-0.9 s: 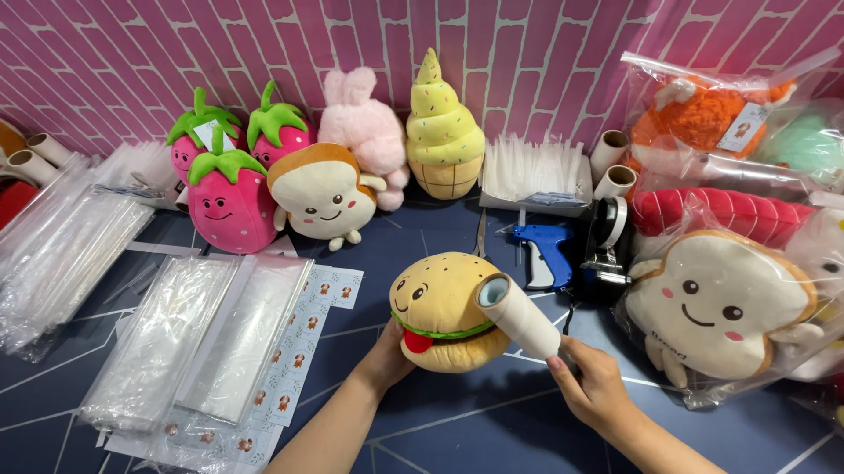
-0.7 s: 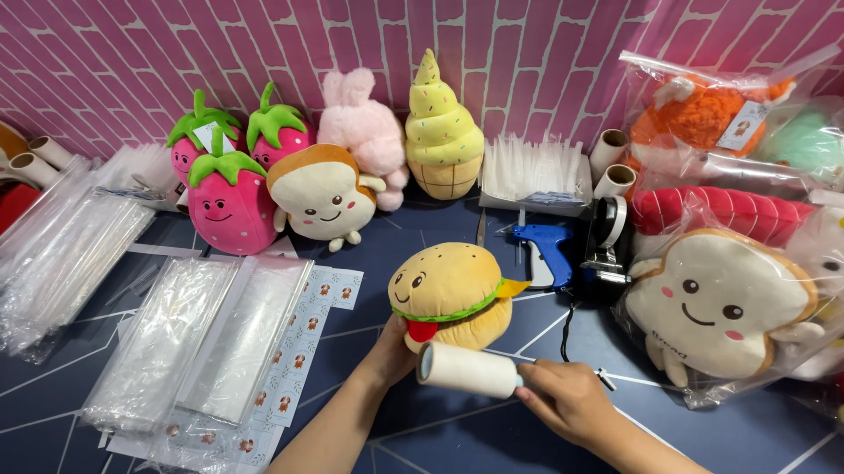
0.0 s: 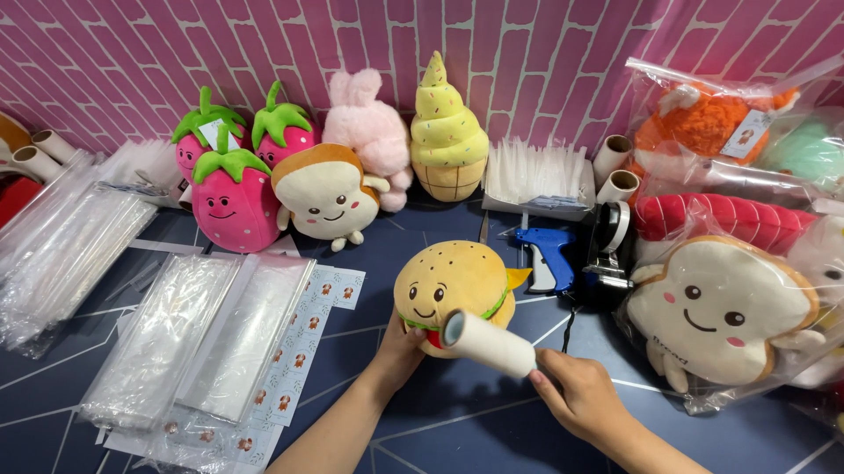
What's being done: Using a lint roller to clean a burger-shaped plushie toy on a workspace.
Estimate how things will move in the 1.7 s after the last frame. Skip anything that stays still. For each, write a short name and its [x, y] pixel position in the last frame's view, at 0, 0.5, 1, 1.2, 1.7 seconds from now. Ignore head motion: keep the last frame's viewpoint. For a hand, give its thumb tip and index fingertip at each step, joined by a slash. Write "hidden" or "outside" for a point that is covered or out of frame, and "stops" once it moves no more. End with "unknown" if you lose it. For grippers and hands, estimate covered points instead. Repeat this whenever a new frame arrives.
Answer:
burger plushie: [454, 295] [456, 298] [475, 311] [480, 316] [486, 320]
white lint roller: [493, 346] [531, 319] [561, 288] [562, 283] [557, 281]
left hand: [422, 330]/[430, 282] [449, 340]/[418, 284] [478, 365]/[427, 295] [481, 372]/[431, 297] [484, 375]/[436, 304]
right hand: [533, 374]/[531, 365] [561, 353]/[554, 359] [549, 341]/[559, 352] [548, 339]/[551, 347] [542, 338]/[544, 345]

